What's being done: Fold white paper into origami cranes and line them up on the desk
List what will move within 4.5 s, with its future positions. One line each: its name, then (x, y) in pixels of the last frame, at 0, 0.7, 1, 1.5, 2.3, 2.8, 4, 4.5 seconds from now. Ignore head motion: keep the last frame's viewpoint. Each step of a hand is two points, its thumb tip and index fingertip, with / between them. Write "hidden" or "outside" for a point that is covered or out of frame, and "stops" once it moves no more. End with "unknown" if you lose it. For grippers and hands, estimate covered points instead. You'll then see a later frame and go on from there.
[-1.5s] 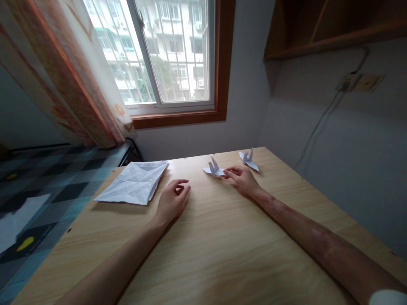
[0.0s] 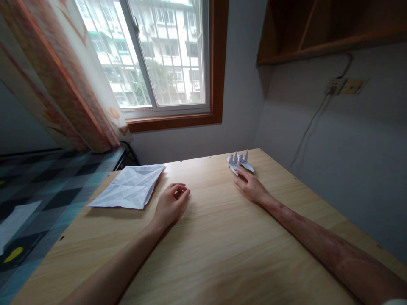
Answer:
creased white paper sheet: (130, 186) (130, 186) (130, 186) (135, 180) (143, 168) hidden (209, 212) (205, 200)
left hand: (189, 191)/(188, 194) (190, 193)/(191, 195) (193, 198)/(192, 196) (157, 188)/(147, 185) (147, 175)/(148, 173) unknown
right hand: (235, 180)/(234, 169) (213, 202)/(206, 186) (211, 203)/(202, 191) (211, 204)/(203, 192) (213, 198)/(207, 186) (220, 182)/(217, 176) (219, 185)/(217, 178) (220, 179)/(222, 181)

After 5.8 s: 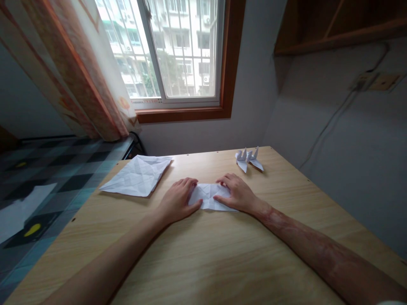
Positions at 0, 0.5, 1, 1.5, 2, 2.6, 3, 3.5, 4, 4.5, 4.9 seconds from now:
creased white paper sheet: (209, 197) (208, 198) (208, 195) (214, 195) (214, 194) (213, 188) (194, 176) (203, 179) (205, 196) (210, 192) (208, 191)
left hand: (201, 200)/(200, 186) (202, 202)/(201, 179) (198, 192)/(195, 178) (208, 207)/(210, 198) (209, 207)/(207, 197) (201, 197)/(206, 194) (208, 191)/(204, 189) (191, 176)/(190, 175) (199, 190)/(198, 187) (205, 207)/(211, 186) (204, 200)/(207, 189)
right hand: (215, 198)/(216, 185) (214, 203)/(211, 187) (218, 194)/(217, 178) (222, 187)/(222, 173) (221, 186)/(221, 176) (227, 178)/(222, 175) (214, 194)/(213, 189) (219, 183)/(218, 182) (217, 193)/(213, 185) (215, 200)/(213, 192) (214, 198)/(213, 191)

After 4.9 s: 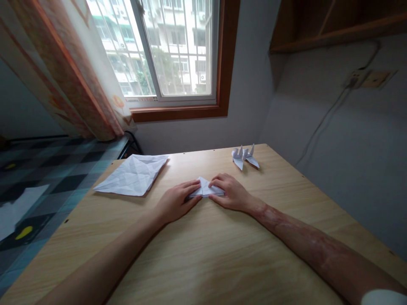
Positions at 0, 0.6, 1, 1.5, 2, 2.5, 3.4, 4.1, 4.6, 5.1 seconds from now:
left hand: (200, 198)/(204, 187) (201, 200)/(202, 192) (195, 195)/(203, 191) (202, 195)/(200, 179) (197, 189)/(200, 183) (198, 189)/(201, 185) (199, 198)/(208, 201) (198, 193)/(201, 191) (199, 192)/(205, 187) (196, 193)/(196, 184)
right hand: (210, 197)/(209, 190) (209, 199)/(209, 191) (211, 194)/(209, 189) (218, 185)/(214, 183) (220, 185)/(208, 181) (212, 192)/(210, 188) (214, 188)/(212, 179) (213, 193)/(209, 191) (211, 196)/(206, 197) (211, 196)/(207, 193)

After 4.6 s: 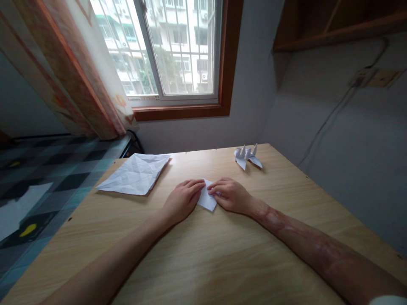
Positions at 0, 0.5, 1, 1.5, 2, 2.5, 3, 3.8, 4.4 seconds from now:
creased white paper sheet: (206, 197) (205, 192) (207, 193) (207, 193) (207, 196) (205, 186) (207, 189) (209, 201) (205, 192)
left hand: (201, 191)/(207, 186) (199, 192)/(198, 183) (201, 194)/(201, 187) (207, 202)/(207, 196) (212, 212)/(214, 194) (199, 200)/(204, 195) (199, 194)/(203, 194) (207, 195)/(205, 193) (205, 198)/(205, 192)
right hand: (214, 196)/(208, 197) (213, 195)/(209, 192) (213, 196)/(209, 192) (215, 196)/(212, 195) (220, 194)/(214, 196) (213, 196)/(211, 187) (212, 195)/(207, 188) (212, 194)/(212, 187) (213, 191)/(214, 181)

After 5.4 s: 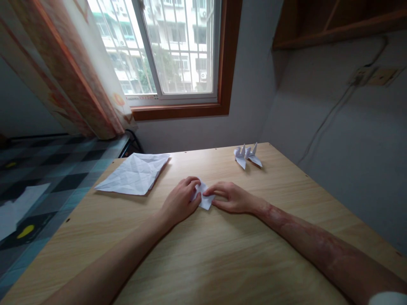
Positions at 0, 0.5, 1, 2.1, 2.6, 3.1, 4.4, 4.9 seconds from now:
creased white paper sheet: (204, 196) (201, 191) (202, 185) (206, 192) stops
left hand: (200, 194)/(205, 187) (199, 192)/(198, 181) (198, 188)/(193, 176) (200, 197)/(208, 186) (203, 201)/(210, 189) (201, 196)/(202, 199) (196, 206)/(203, 205) (195, 206)/(196, 208)
right hand: (213, 203)/(205, 197) (214, 201)/(207, 203) (215, 198)/(208, 197) (212, 204)/(209, 195) (210, 196)/(209, 195) (212, 200)/(211, 198) (221, 198)/(215, 203) (222, 194)/(215, 198)

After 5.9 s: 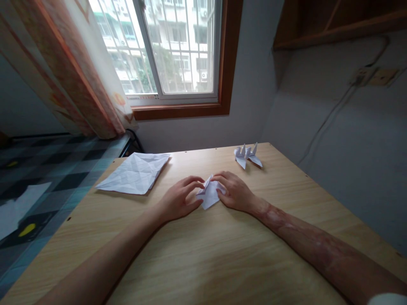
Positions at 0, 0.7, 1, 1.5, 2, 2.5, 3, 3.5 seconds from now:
right hand: (218, 191)/(210, 183) (216, 190)/(212, 180) (217, 189)/(217, 183) (217, 188)/(217, 183) (220, 184)/(221, 186) (219, 185)/(217, 190) (214, 199)/(204, 192) (211, 205)/(203, 194)

